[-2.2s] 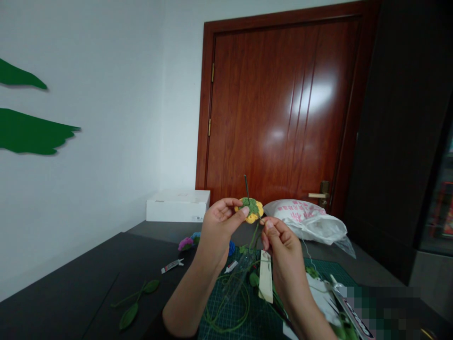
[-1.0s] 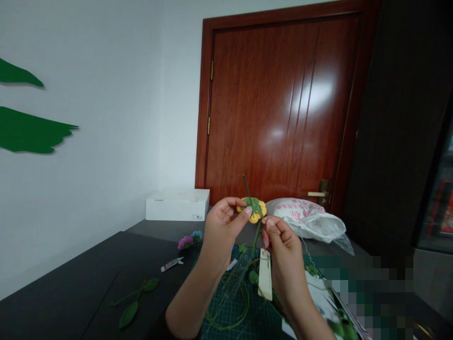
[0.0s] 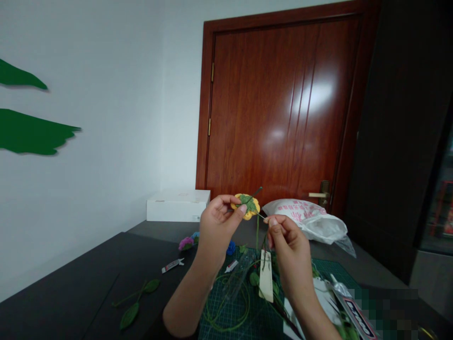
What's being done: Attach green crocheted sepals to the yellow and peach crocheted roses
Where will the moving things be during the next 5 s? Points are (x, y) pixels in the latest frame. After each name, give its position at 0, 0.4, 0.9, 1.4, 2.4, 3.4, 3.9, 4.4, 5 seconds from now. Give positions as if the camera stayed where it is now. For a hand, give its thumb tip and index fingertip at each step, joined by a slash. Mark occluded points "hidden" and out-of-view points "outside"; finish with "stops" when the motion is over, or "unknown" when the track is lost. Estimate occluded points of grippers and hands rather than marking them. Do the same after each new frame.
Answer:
yellow crocheted rose with green sepal and wire stem: (247, 205) (247, 205) (250, 208) (249, 207) (253, 211) (254, 214) (255, 217) (251, 216) (254, 235)
metal needle threaded with green yarn: (262, 216) (263, 218) (265, 218) (262, 218) (262, 221) (262, 219) (255, 210) (263, 223) (261, 234)
left hand: (247, 208)/(241, 204) (248, 208)/(242, 205) (251, 211)/(244, 206) (249, 209)/(242, 205) (253, 211)/(244, 208) (256, 216)/(248, 210) (256, 217)/(251, 212) (254, 220)/(253, 212) (263, 242)/(262, 230)
right hand: (271, 218)/(267, 229) (274, 224)/(270, 225) (273, 221)/(268, 228) (271, 220)/(267, 230) (267, 220)/(264, 233) (265, 222)/(267, 218) (262, 224)/(263, 227) (265, 221)/(267, 212) (261, 229)/(264, 235)

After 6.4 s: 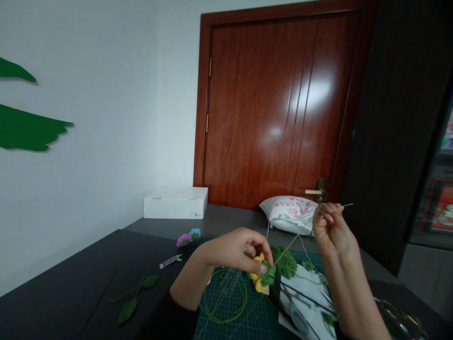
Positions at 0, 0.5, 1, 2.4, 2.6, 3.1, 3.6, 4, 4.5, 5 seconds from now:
yellow crocheted rose with green sepal and wire stem: (264, 272) (252, 229) (253, 233) (261, 219) (257, 217) (235, 201) (241, 210) (235, 202) (248, 207) (250, 209)
metal needle threaded with green yarn: (343, 206) (264, 223) hidden (271, 213) (274, 212) (347, 198) (369, 197) (307, 208) (262, 216) (263, 217)
left hand: (269, 275)/(273, 266) (255, 223)/(252, 213) (257, 214)/(253, 207) (263, 219)/(258, 209) (262, 221)/(256, 211) (237, 203)/(231, 198) (238, 213)/(242, 208) (236, 204)/(233, 199) (249, 211)/(247, 205) (250, 212)/(250, 206)
right hand: (326, 201)/(338, 209) (261, 221)/(260, 224) unknown

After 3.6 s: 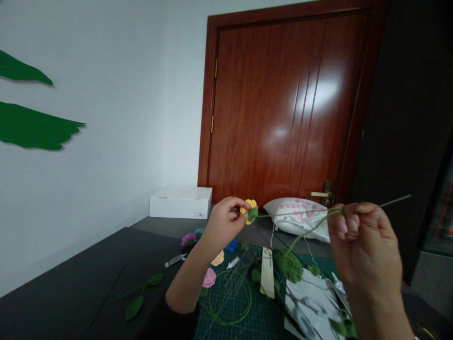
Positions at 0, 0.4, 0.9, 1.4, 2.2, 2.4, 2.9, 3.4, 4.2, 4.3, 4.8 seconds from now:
yellow crocheted rose with green sepal and wire stem: (250, 212) (244, 203) (258, 209) (259, 211) (263, 217) stops
metal needle threaded with green yarn: (391, 202) (320, 211) (272, 218) (273, 219) (275, 222) (275, 223) (279, 224) (274, 220) stops
left hand: (247, 215)/(250, 209) (245, 205)/(241, 200) (258, 213)/(256, 207) (259, 214)/(259, 208) (264, 220)/(264, 212) stops
right hand: (368, 209)/(359, 216) (289, 247)/(289, 254) (279, 222)/(277, 224) (282, 221)/(278, 219) (282, 221)/(275, 223) (279, 221)/(274, 225) (278, 219)/(272, 224) (282, 220)/(279, 226) stops

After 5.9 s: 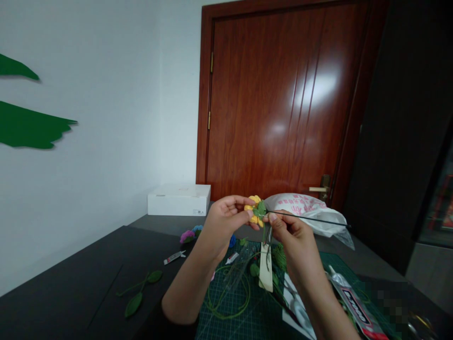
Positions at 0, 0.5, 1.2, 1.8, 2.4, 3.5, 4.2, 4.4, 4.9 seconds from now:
yellow crocheted rose with green sepal and wire stem: (257, 211) (256, 210) (259, 205) (260, 206) (262, 215) (264, 217) (264, 218) (263, 215) (257, 227)
metal needle threaded with green yarn: (268, 217) (266, 215) (269, 216) (269, 217) (269, 221) (273, 223) (273, 224) (273, 223) (259, 243)
left hand: (258, 213)/(256, 206) (257, 211)/(254, 205) (260, 216)/(252, 213) (259, 221)/(253, 215) (262, 228)/(253, 221) (264, 230)/(256, 227) (266, 229)/(256, 227) (264, 227)/(252, 217) (265, 243)/(268, 224)
right hand: (269, 215)/(264, 220) (272, 213)/(267, 220) (275, 214)/(271, 223) (277, 214)/(273, 223) (276, 218)/(276, 226) (276, 222)/(278, 227) (274, 221)/(279, 230) (273, 220)/(276, 228) (272, 222)/(266, 211)

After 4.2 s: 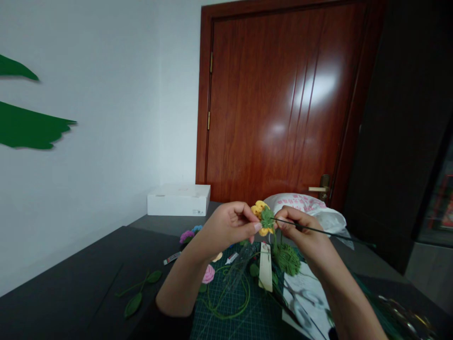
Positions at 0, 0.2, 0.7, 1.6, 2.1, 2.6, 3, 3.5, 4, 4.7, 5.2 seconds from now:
yellow crocheted rose with green sepal and wire stem: (264, 218) (262, 215) (257, 227) (257, 211) (239, 197) (234, 195) (249, 204) (255, 215) (244, 206) (236, 197) (242, 200)
metal needle threaded with green yarn: (273, 224) (272, 223) (259, 242) (276, 238) (289, 234) (276, 218) (271, 211) (272, 217) (290, 205) (266, 209) (258, 212)
left hand: (266, 229)/(256, 227) (264, 227)/(251, 217) (265, 243)/(267, 223) (263, 218)/(259, 203) (248, 202)/(240, 191) (243, 199)/(236, 190) (253, 207)/(247, 199) (255, 209)/(256, 210) (246, 205)/(243, 200) (239, 203)/(236, 194) (246, 207)/(244, 198)
right hand: (274, 221)/(278, 229) (273, 220)/(276, 228) (271, 222)/(266, 210) (264, 238)/(254, 245) (294, 240)/(283, 252) (279, 235)/(272, 248) (259, 215)/(261, 214) (258, 216)/(262, 226) (282, 206)/(278, 209) (276, 212)/(274, 215) (272, 218)/(264, 215)

